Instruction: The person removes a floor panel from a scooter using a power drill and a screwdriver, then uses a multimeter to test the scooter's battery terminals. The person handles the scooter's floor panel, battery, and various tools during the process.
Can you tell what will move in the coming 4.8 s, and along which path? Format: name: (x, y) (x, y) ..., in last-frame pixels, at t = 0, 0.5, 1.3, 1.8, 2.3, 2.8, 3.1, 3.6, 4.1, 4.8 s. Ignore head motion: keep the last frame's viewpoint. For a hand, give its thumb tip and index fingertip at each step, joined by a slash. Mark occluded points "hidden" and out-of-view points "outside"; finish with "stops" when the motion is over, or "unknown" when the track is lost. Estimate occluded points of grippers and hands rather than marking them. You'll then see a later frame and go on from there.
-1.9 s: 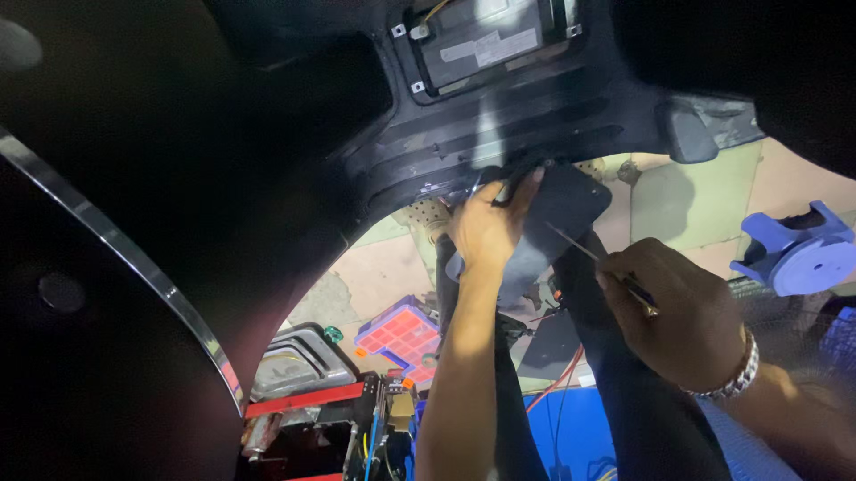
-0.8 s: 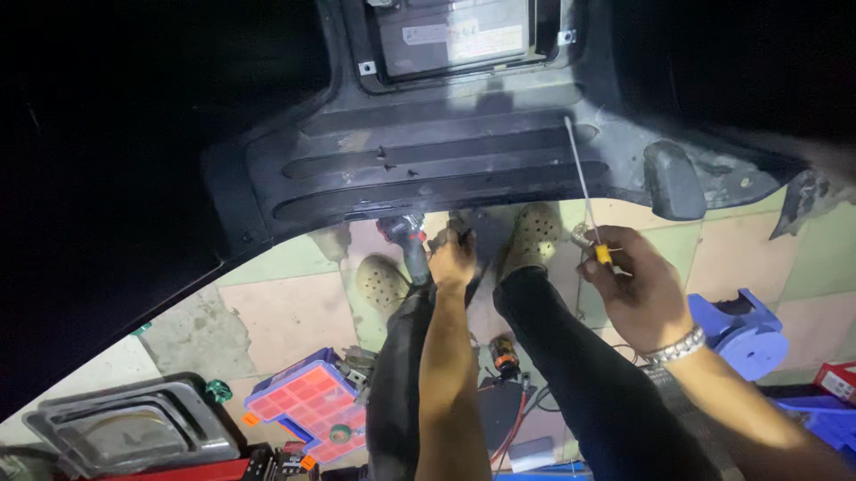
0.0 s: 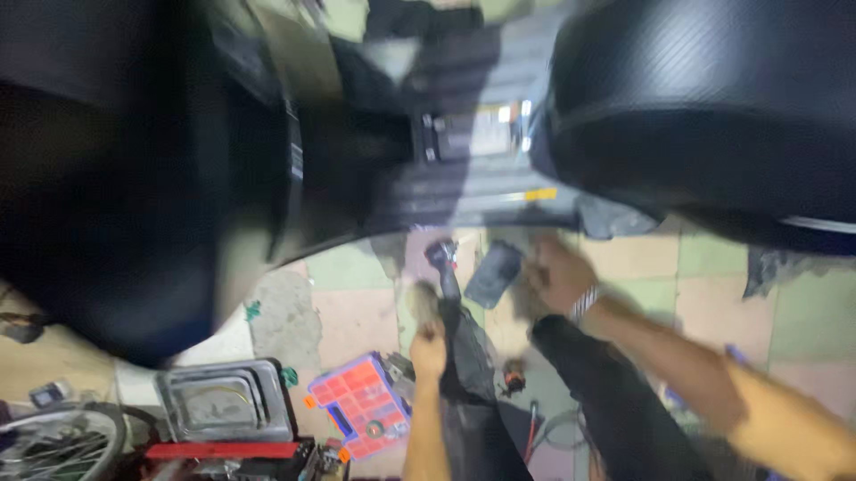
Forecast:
left hand: (438, 323)/(436, 328) (497, 448)/(479, 415) unknown
right hand: (526, 266)/(535, 242) (394, 39)/(382, 20) unknown

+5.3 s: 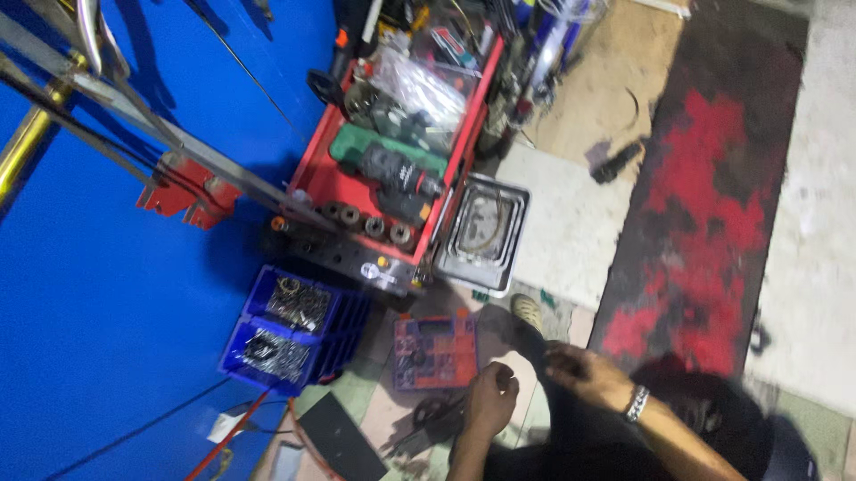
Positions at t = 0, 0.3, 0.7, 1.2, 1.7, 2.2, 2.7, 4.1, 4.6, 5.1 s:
left hand: (515, 376)/(509, 371) (516, 306)/(510, 303) (492, 331)/(484, 335) outside outside outside outside outside outside outside
right hand: (550, 373)/(546, 356) (557, 297)/(550, 287) (506, 281)/(495, 276) (482, 470)/(464, 466) outside outside outside outside outside outside

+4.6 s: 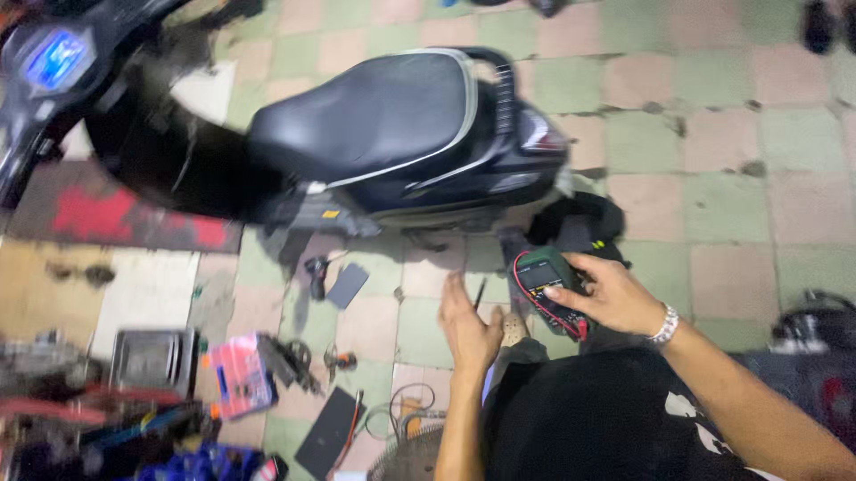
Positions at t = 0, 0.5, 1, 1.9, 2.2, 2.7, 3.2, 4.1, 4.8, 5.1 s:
green multimeter with test leads: (550, 287) (257, 249) (114, 131) (117, 152) (219, 185) (234, 199) (246, 200) stops
left hand: (508, 306)/(482, 275) (320, 324)/(346, 314) (232, 357)/(221, 360) (206, 204)/(201, 198) (269, 216)/(266, 212) (285, 217)/(284, 215) (280, 252)/(281, 251) (261, 240)/(268, 240) (276, 208)/(269, 202) (274, 206)/(271, 203)
right hand: (551, 295)/(547, 265) (381, 243)/(384, 239) (267, 167)/(275, 157) (250, 199)/(245, 198) (303, 211)/(296, 211) (312, 210)/(304, 208) (292, 211)/(302, 201) (330, 222)/(340, 221) (280, 196)/(274, 186) (297, 191)/(296, 184)

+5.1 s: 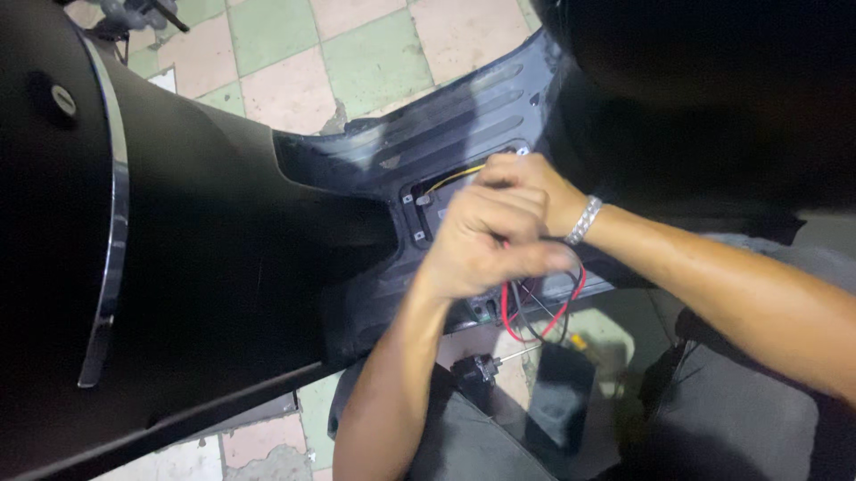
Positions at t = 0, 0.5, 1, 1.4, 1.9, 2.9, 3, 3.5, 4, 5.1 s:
left hand: (565, 271)/(518, 264) (425, 155)/(449, 189) (425, 171)/(415, 162) (408, 173)/(398, 163) (407, 176)/(398, 165) (412, 173)/(403, 171) stops
right hand: (490, 209)/(480, 191) (453, 227)/(460, 235) (478, 176)/(478, 162) (507, 139)/(512, 142) (509, 136)/(513, 141) (499, 147)/(501, 147) stops

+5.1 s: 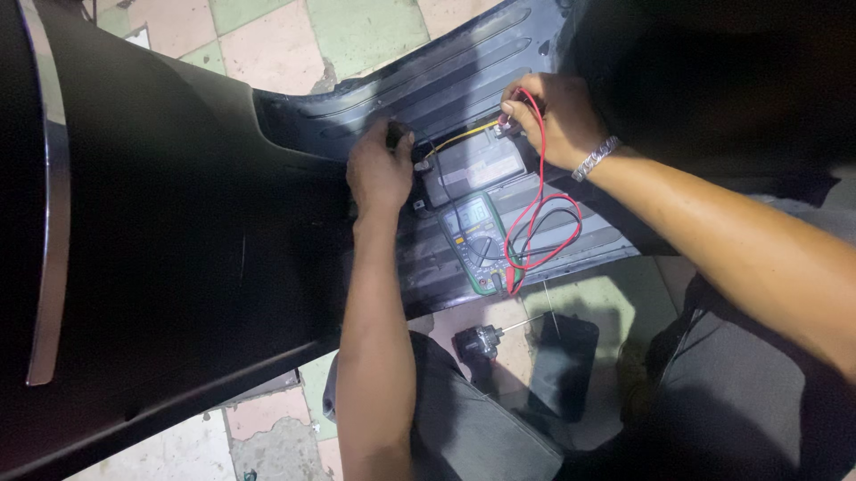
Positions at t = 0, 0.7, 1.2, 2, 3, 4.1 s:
green multimeter with test leads: (480, 244) (480, 244) (480, 244) (485, 249) (578, 377) (547, 356)
left hand: (409, 136)/(399, 135) (433, 124)/(427, 113) (437, 231)/(473, 245) (520, 314)/(480, 289) (539, 358)/(536, 372) (565, 398)/(523, 354)
right hand: (504, 105)/(506, 103) (488, 113)/(492, 116) (486, 207)/(482, 168) (482, 225)/(485, 194) (571, 382)/(561, 335) (556, 357)/(563, 329)

